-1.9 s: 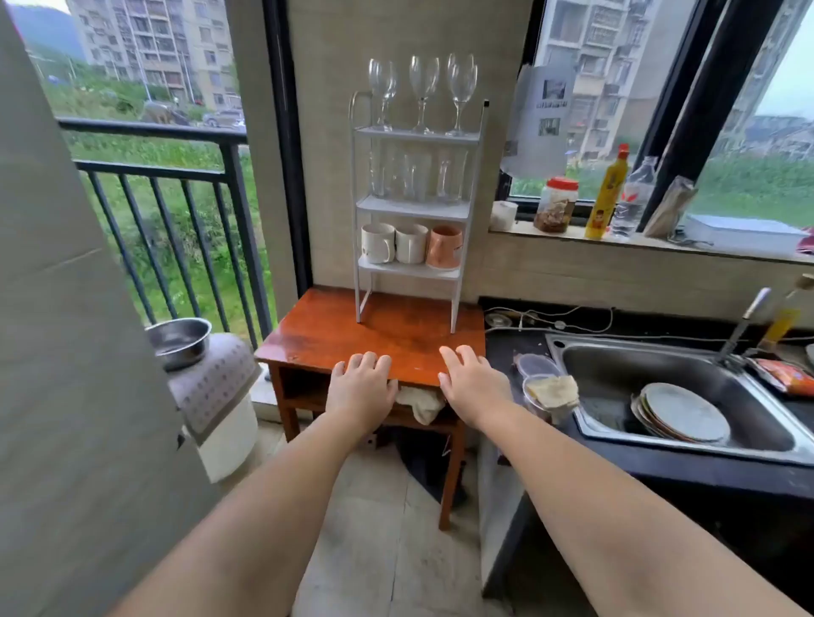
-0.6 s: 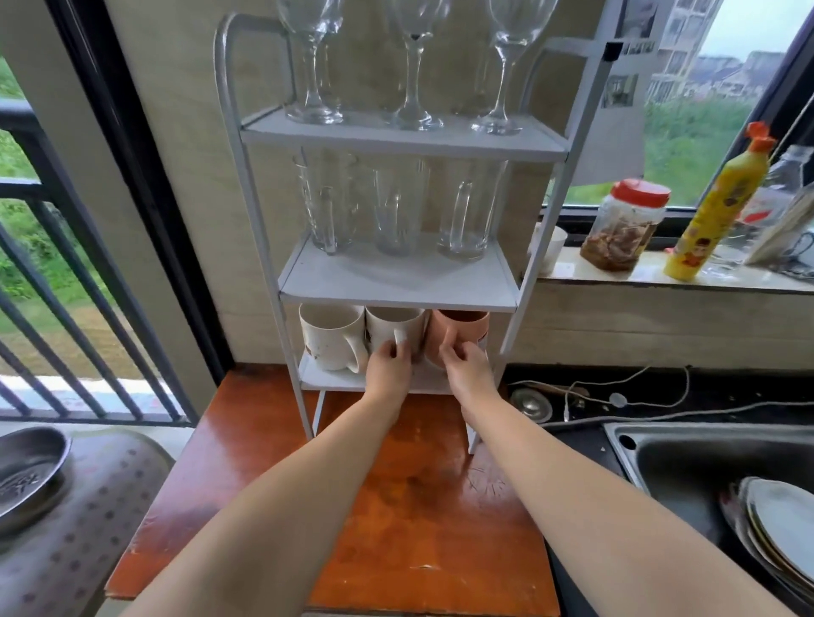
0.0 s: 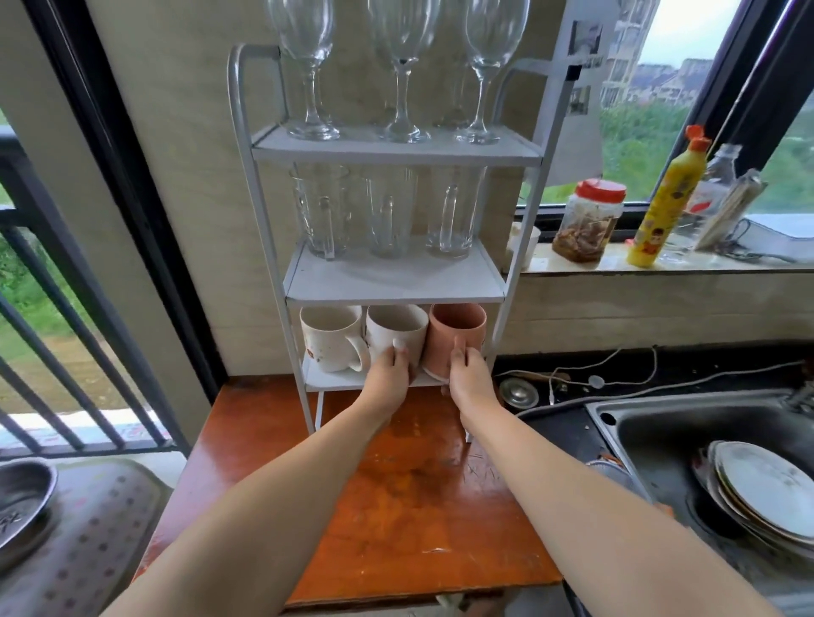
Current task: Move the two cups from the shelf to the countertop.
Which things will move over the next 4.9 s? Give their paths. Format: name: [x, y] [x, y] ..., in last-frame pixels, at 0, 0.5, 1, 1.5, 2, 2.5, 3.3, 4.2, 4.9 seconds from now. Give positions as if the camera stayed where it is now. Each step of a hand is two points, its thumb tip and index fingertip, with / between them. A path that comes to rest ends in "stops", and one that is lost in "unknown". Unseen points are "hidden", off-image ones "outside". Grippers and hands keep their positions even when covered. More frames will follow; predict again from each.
pink ceramic mug: [454, 337] [463, 373] [631, 496] outside hidden hidden hidden hidden hidden
white ceramic mug: [396, 335] [398, 356] [532, 463] outside hidden hidden hidden hidden hidden
left hand: [401, 340]/[413, 364] [402, 359]/[414, 389] [515, 456]/[525, 505] outside unknown
right hand: [461, 338]/[448, 350] [476, 376]/[461, 393] [618, 476]/[601, 505] outside unknown

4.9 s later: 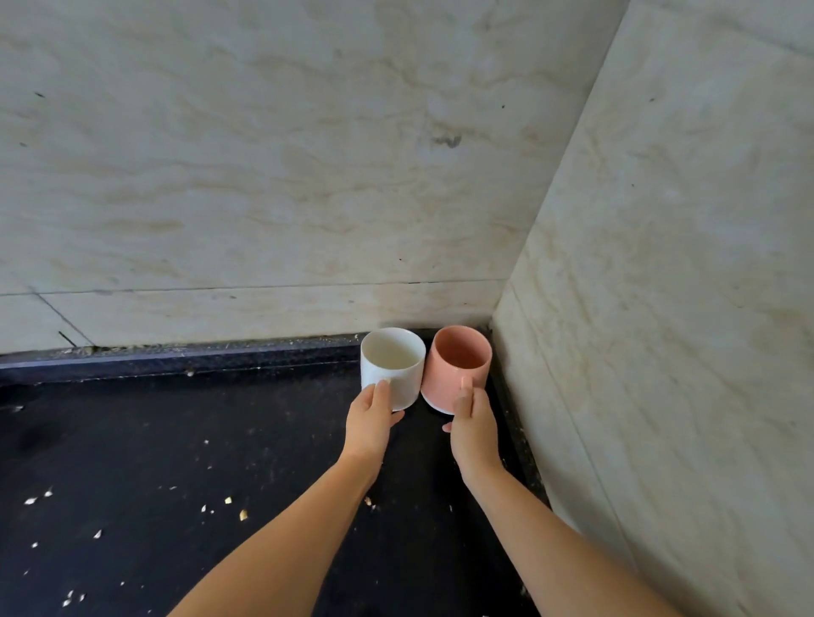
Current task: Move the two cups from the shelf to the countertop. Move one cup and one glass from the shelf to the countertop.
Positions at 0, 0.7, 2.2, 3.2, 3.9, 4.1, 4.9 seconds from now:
left hand: [381, 383]/[388, 396] [354, 408]/[350, 404] unknown
right hand: [467, 381]/[457, 388] [471, 392]/[482, 386] unknown

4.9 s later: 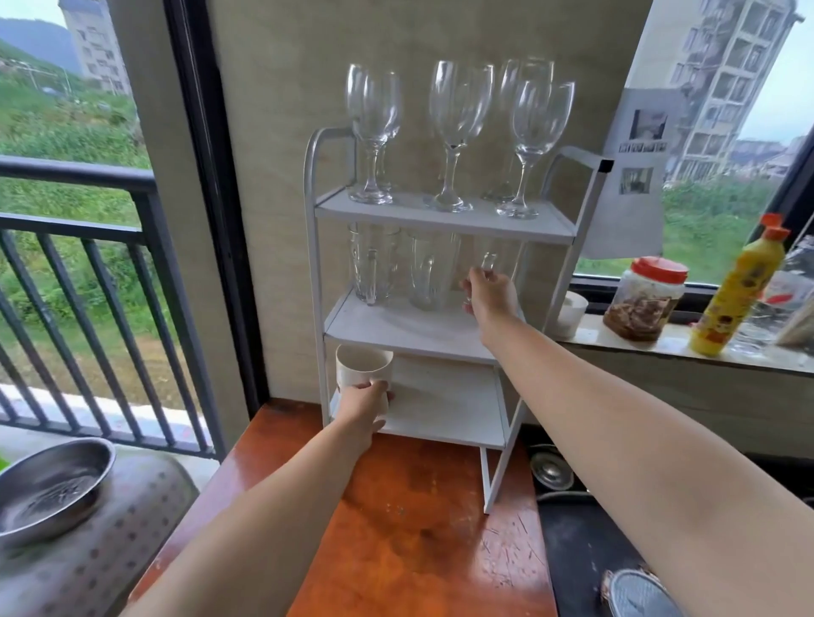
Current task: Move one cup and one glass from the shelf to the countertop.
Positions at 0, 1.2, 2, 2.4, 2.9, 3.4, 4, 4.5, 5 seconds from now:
cream ceramic mug: [364, 370] [345, 475] outside hidden hidden hidden hidden hidden hidden
smooth tall glass mug: [491, 267] [509, 406] outside hidden hidden hidden hidden hidden hidden
left hand: [383, 386]/[387, 387] [335, 499]/[346, 488] outside unknown
right hand: [475, 272]/[458, 283] [516, 378]/[510, 426] outside unknown

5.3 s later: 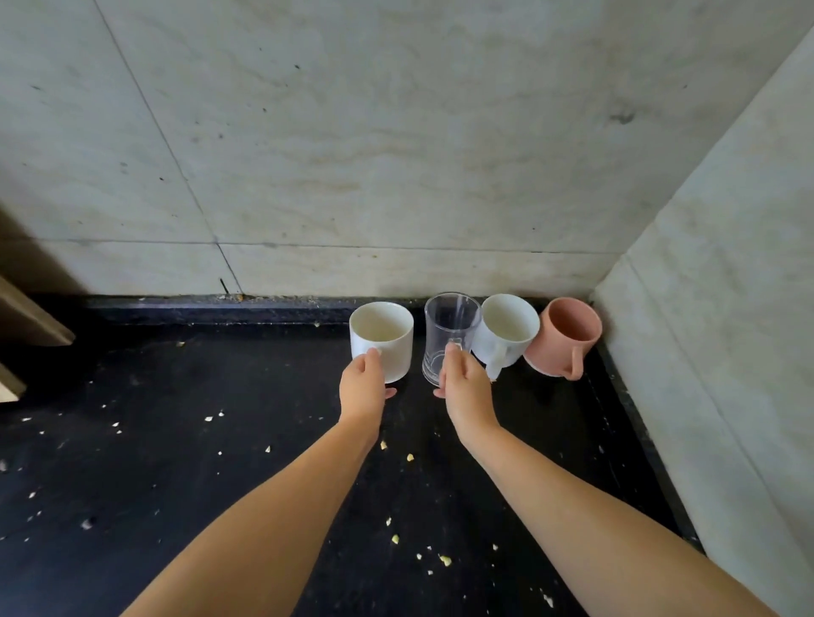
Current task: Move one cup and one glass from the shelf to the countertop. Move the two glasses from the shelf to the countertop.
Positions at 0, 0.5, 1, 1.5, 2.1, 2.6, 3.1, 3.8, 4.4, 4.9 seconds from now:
cream ceramic mug: [382, 340] [394, 326] [393, 328] [395, 334] [395, 334] [395, 334] hidden hidden hidden hidden
smooth tall glass mug: [449, 336] [456, 318] [455, 320] [451, 314] [451, 314] [451, 314] hidden hidden hidden hidden
left hand: [369, 353]/[383, 363] [381, 349]/[392, 360] [376, 346]/[382, 358] [357, 358]/[349, 362] outside/[95, 609] unknown
right hand: [451, 343]/[441, 368] [453, 330]/[441, 354] [452, 334]/[445, 359] [452, 355]/[456, 347] [240, 537]/[232, 478] unknown

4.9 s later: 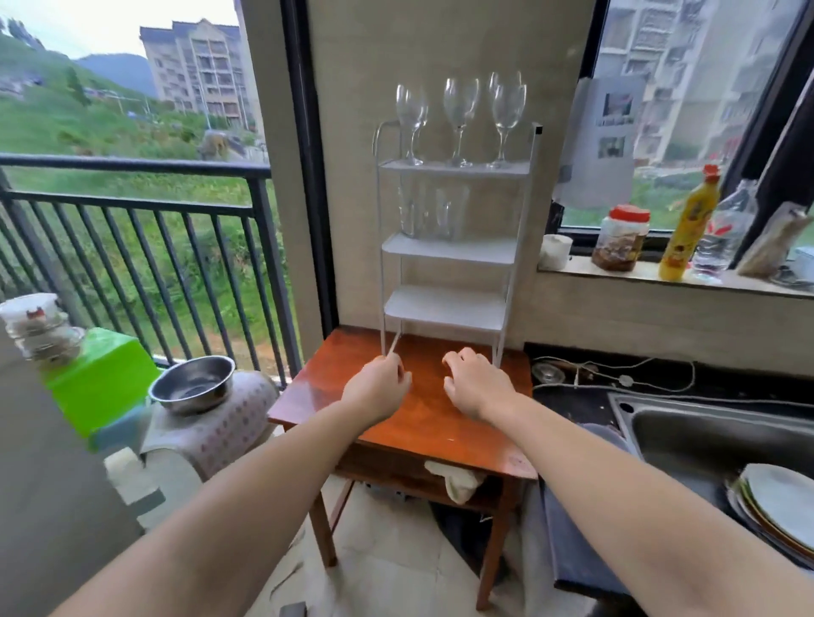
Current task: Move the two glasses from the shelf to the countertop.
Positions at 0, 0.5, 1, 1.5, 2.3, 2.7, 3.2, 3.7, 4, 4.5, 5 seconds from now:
faceted glass mug: [413, 210] [413, 210] [412, 206] [416, 207] [414, 218] [405, 275] [528, 404] outside outside hidden hidden
ribbed glass mug: [449, 214] [449, 214] [450, 205] [452, 205] [458, 219] [465, 286] [609, 449] outside hidden hidden hidden
left hand: [408, 368]/[400, 373] [420, 236]/[414, 229] [418, 214]/[423, 218] [419, 202]/[426, 212] [415, 214]/[422, 228] [409, 267]/[418, 289] [526, 399]/[539, 427] outside outside unknown
right hand: [448, 373]/[446, 359] [441, 226]/[442, 217] [446, 214]/[441, 219] [449, 200]/[444, 210] [463, 208]/[458, 227] [475, 278]/[464, 298] [628, 444]/[612, 472] outside unknown

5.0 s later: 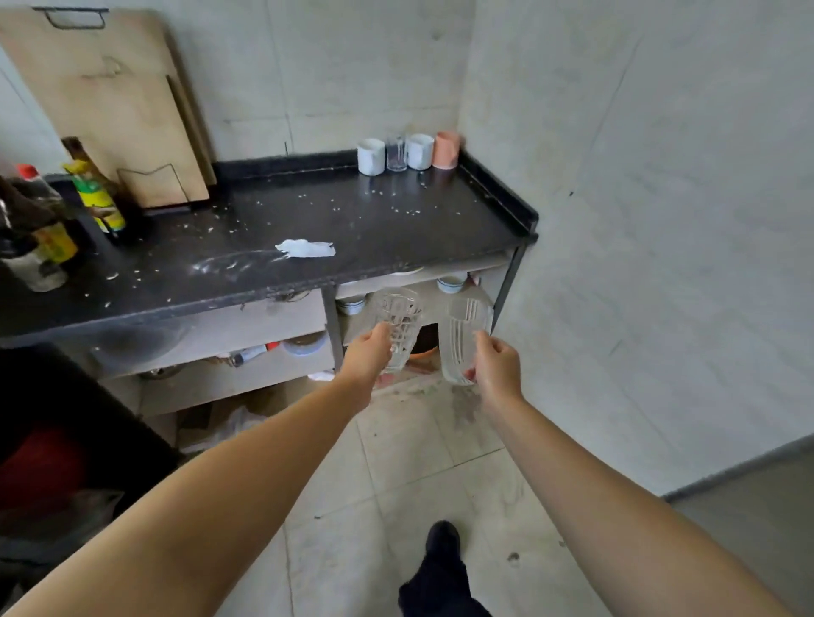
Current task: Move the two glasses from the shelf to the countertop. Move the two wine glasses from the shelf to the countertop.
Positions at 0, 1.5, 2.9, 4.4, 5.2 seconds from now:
faceted glass mug: [396, 328] [443, 144] [445, 150] hidden hidden
ribbed glass mug: [466, 337] [468, 150] [469, 146] hidden hidden
left hand: [387, 331]/[387, 347] [439, 161]/[441, 161] [418, 165]/[418, 171] outside unknown
right hand: [479, 338]/[480, 357] [472, 156]/[468, 160] [453, 172]/[449, 177] outside unknown

